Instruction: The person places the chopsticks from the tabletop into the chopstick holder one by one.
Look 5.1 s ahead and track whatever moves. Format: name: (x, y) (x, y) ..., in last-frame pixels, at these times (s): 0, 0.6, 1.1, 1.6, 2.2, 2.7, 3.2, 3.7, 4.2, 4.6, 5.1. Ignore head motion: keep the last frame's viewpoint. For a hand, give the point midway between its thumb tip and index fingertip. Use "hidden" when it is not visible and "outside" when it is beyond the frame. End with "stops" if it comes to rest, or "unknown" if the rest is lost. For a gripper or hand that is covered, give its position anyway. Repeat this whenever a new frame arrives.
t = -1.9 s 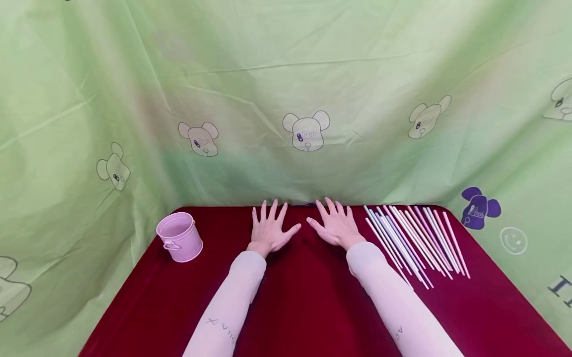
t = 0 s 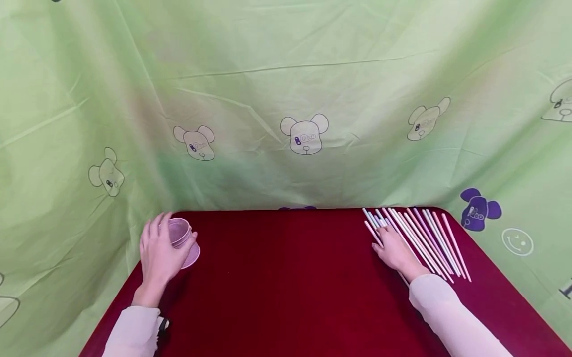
small pink metal bucket: (181, 243) (177, 244) (177, 244) (176, 244) (189, 243) (223, 240) (263, 243) (295, 243) (310, 250) (313, 252) (314, 254)
pale pink chopstick: (385, 252) (381, 257) (375, 261) (372, 261) (366, 252) (363, 244) (359, 228) (358, 207) (347, 192) (338, 191) (327, 206)
left hand: (186, 224) (172, 235) (174, 236) (180, 237) (192, 235) (227, 234) (271, 236) (305, 237) (320, 243) (322, 245) (325, 247)
right hand: (383, 238) (384, 245) (380, 251) (378, 254) (370, 241) (367, 232) (365, 218) (364, 199) (354, 186) (344, 186) (334, 197)

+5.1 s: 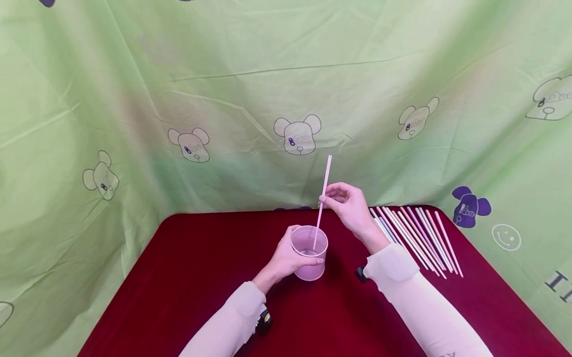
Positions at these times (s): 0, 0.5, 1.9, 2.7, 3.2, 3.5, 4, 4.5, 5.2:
pale pink chopstick: (321, 205) (318, 216) (314, 229) stops
pale blue chopstick: (378, 240) (378, 240) (378, 240) (378, 240) (378, 240) (378, 240) (376, 236) (370, 240) (366, 240)
right hand: (328, 196) (324, 208) (320, 225) (345, 206) (363, 214) (371, 221) (376, 230) (373, 234) (372, 237)

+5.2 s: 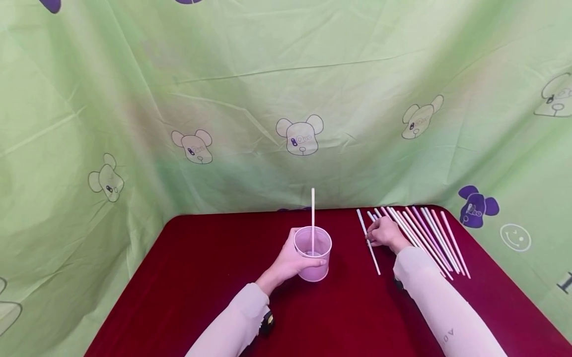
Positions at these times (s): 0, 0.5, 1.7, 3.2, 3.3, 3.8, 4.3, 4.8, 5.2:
pale blue chopstick: (368, 241) (362, 239) (345, 197) (322, 214) (321, 217) (321, 218) (318, 224) (315, 228) (314, 228)
right hand: (376, 238) (369, 235) (351, 193) (328, 214) (328, 215) (327, 216) (326, 223) (321, 228) (322, 225)

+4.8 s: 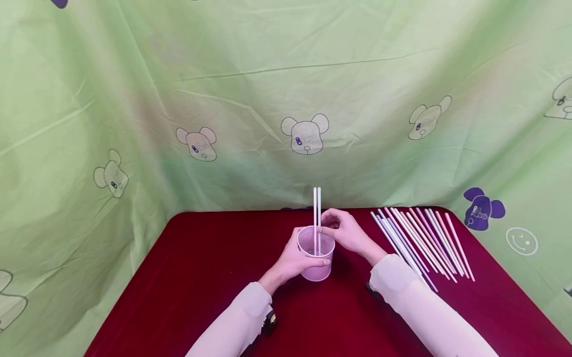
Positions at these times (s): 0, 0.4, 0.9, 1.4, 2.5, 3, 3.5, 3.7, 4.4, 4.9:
pale blue chopstick: (391, 243) (391, 243) (391, 243) (391, 243) (389, 246) (380, 247) (374, 251) (370, 250) (356, 221) (341, 198)
right hand: (325, 228) (325, 225) (352, 217) (376, 222) (388, 234) (384, 237) (378, 241) (375, 241) (361, 209) (348, 186)

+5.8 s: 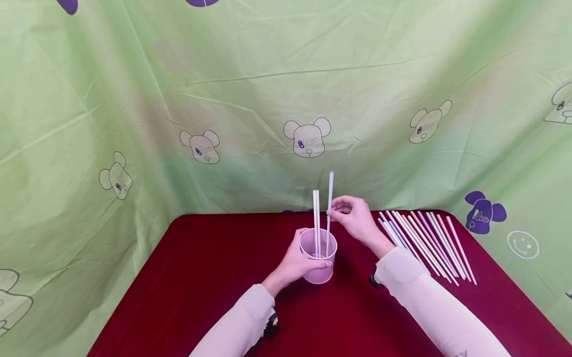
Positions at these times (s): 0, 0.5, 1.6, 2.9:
pale blue chopstick: (329, 216) (326, 225) (324, 230) (321, 230)
right hand: (335, 211) (331, 221) (330, 229) (375, 208)

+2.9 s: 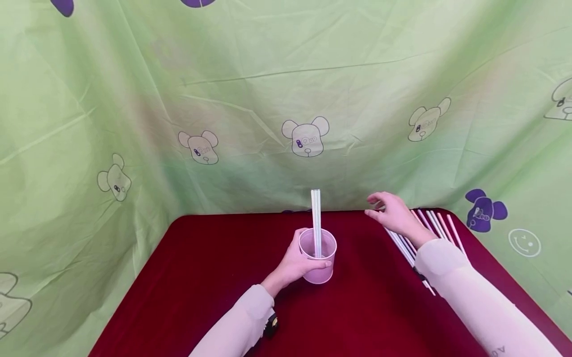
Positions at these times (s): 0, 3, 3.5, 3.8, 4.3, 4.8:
pale pink chopstick: (459, 243) hidden (445, 237) (430, 227) (400, 212) (373, 197)

